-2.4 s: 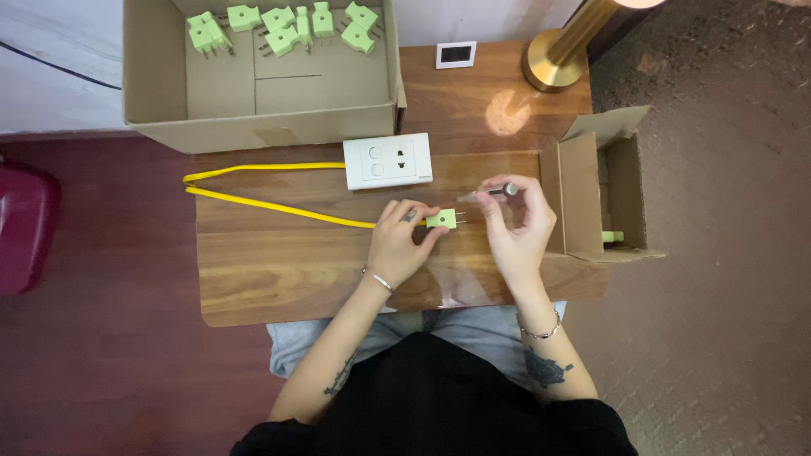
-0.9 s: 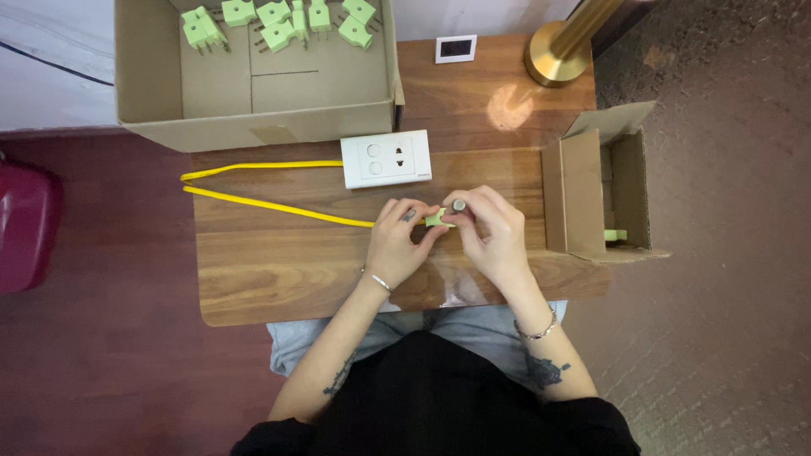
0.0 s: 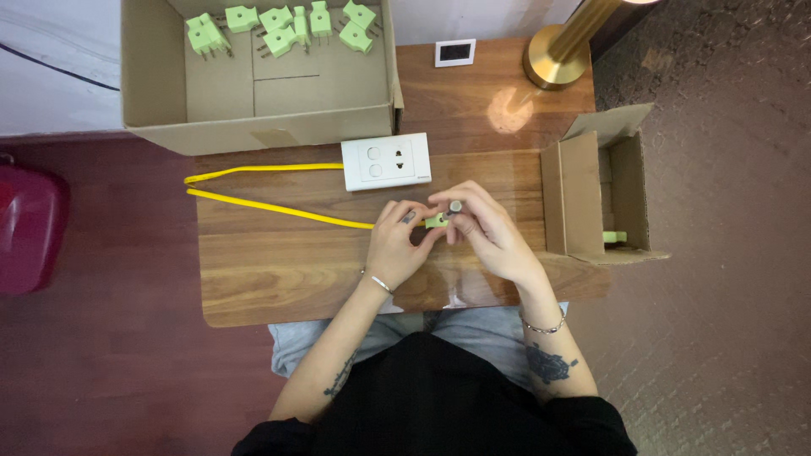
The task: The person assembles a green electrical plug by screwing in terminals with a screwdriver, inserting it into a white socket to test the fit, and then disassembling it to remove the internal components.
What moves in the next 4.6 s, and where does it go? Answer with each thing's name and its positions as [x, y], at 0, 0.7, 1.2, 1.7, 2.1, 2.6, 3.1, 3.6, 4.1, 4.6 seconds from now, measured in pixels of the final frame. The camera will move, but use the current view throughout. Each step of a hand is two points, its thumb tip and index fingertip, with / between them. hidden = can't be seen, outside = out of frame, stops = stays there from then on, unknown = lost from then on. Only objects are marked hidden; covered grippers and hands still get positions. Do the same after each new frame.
right hand: [456, 211]/[433, 201] [441, 226]/[439, 198] [458, 208]/[437, 192] [457, 209]/[439, 208] [437, 228]/[448, 208] [459, 213]/[437, 196] [438, 230]/[441, 214] [436, 235]/[451, 213] [462, 221]/[443, 196] [446, 228]/[441, 218]

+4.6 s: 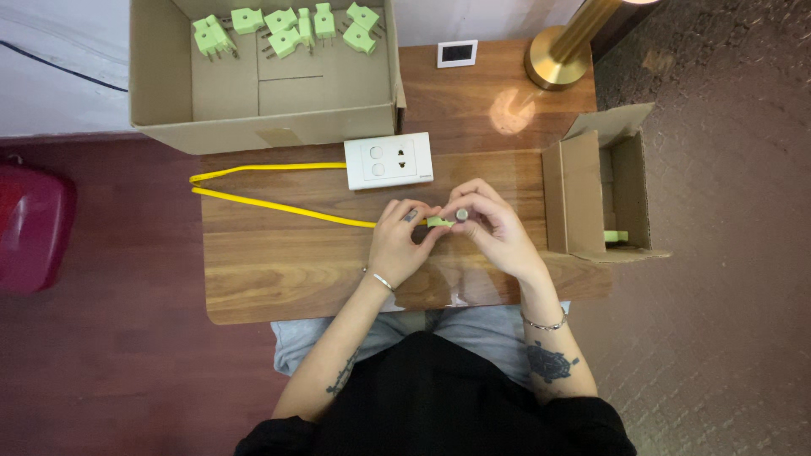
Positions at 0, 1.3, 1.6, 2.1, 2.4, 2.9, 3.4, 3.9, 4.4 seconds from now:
clear-handled screwdriver: [459, 215] [465, 208] [456, 207] [459, 207] [458, 206] [513, 197] [498, 168] stops
right hand: [448, 226]/[444, 215] [444, 221]/[454, 197] [450, 211]/[446, 202] [438, 216]/[441, 198] [443, 214]/[446, 200] [494, 191]/[499, 182] [502, 193]/[500, 183] [478, 207]/[473, 194] [474, 209]/[468, 196]

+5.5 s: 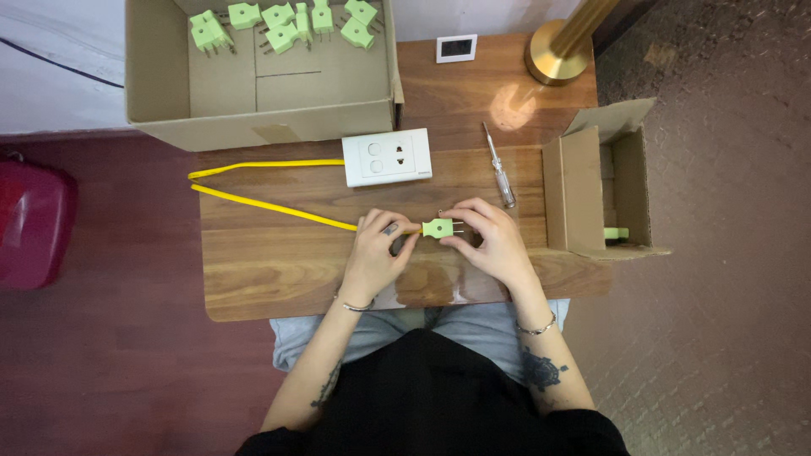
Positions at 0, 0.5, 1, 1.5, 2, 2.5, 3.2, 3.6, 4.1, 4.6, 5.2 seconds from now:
green plug cover: [438, 228] [440, 227] [456, 196] [448, 204] [447, 202] [461, 188] stops
brass plug prong: [459, 223] [459, 222] [456, 222] [456, 222] [456, 222] [456, 222] [455, 222] [455, 222] [466, 205] stops
right hand: [440, 240]/[442, 216] [438, 239]/[442, 216] [464, 208]/[462, 187] [461, 211]/[449, 200] [461, 210]/[450, 200] [471, 203]/[463, 193] [462, 223]/[460, 221] [462, 225]/[460, 223] [475, 212]/[474, 211] [478, 210]/[476, 208] [454, 238]/[458, 230]

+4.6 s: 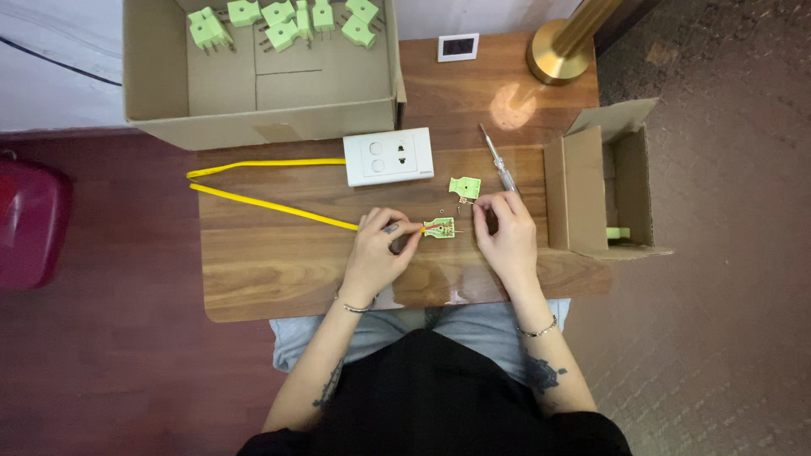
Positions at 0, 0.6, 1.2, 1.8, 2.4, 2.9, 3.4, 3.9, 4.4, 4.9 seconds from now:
brass plug prong: [457, 232] [454, 232] [455, 232] [467, 208] hidden hidden hidden hidden hidden hidden
left hand: [418, 236]/[421, 232] [418, 236]/[421, 232] [418, 236]/[421, 231] [418, 236]/[421, 232] [412, 236]/[419, 232] [403, 237]/[409, 231] [388, 217]/[391, 214] [387, 195]/[388, 195] [376, 202]/[376, 200] [426, 235]/[424, 222]
right hand: [479, 210]/[478, 208] [456, 238]/[459, 230] [458, 237]/[460, 234] [476, 216]/[476, 217] [450, 239]/[453, 219] stops

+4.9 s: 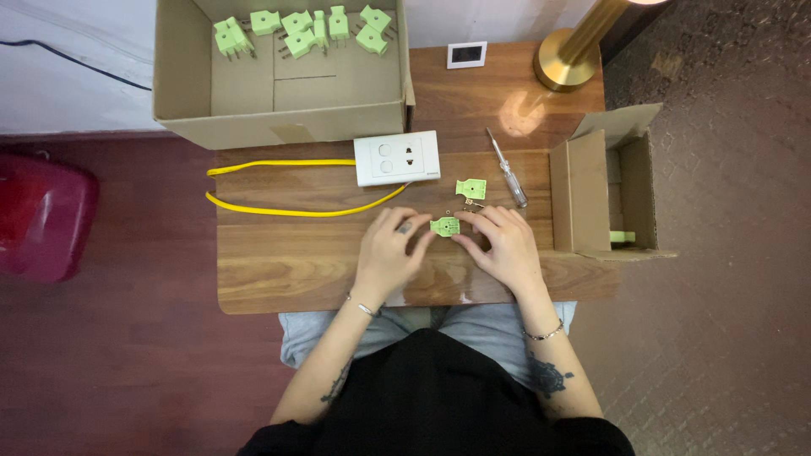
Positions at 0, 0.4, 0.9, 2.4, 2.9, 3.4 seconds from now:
brass plug prong: [474, 203] [474, 203] [474, 203] [474, 202] [458, 220] [456, 221]
brass plug prong: hidden [471, 211] [472, 212] [459, 229] stops
right hand: [457, 237]/[457, 219] [474, 220]/[473, 211] [479, 216]/[479, 215] [483, 209]/[484, 206] [467, 222]/[467, 220] [465, 224]/[464, 222]

